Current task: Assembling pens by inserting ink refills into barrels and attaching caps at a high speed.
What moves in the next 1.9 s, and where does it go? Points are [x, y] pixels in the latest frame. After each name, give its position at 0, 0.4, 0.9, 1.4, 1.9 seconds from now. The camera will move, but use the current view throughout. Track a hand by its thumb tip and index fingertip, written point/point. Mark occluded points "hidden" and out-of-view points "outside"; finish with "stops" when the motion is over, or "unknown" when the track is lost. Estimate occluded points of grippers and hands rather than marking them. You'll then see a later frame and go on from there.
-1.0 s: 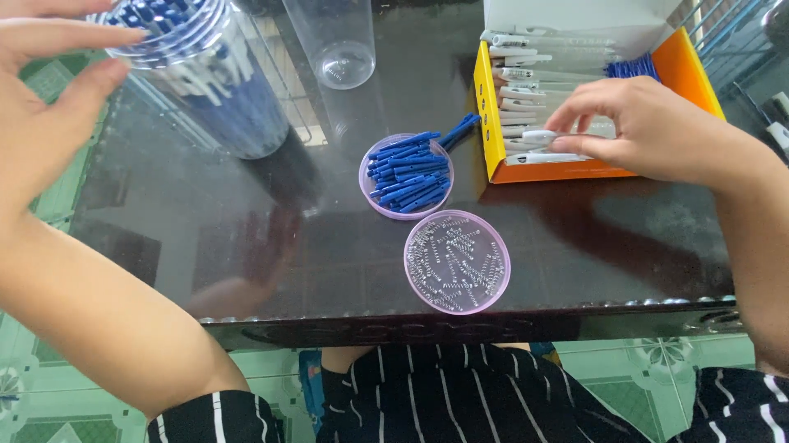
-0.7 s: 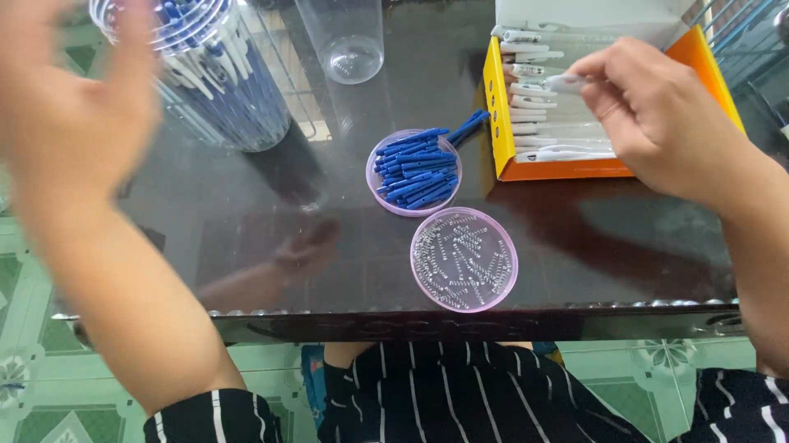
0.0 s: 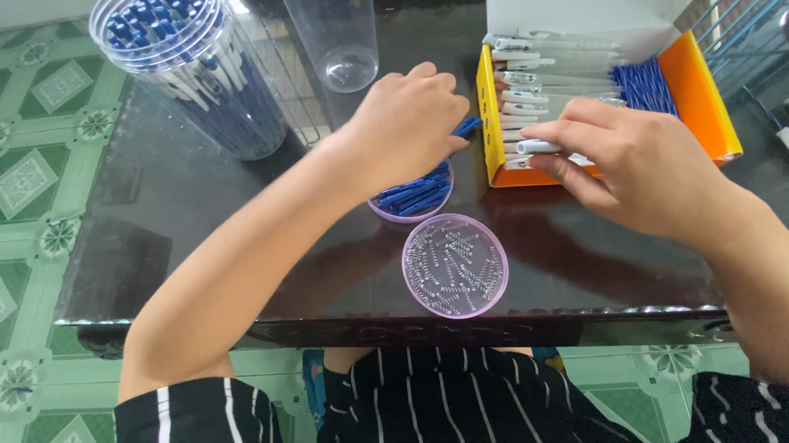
white and clear pen barrel: [546, 146] [559, 151] [546, 166] [540, 175] [538, 177]
left hand: [461, 145]/[446, 122] [475, 202]/[470, 193] [449, 237]/[448, 245] [243, 70]/[168, 32] [215, 77]/[197, 52]
right hand: [542, 165]/[530, 136] [560, 167]/[542, 141] [545, 183]/[528, 154] [540, 198]/[519, 168] [539, 198]/[517, 168]

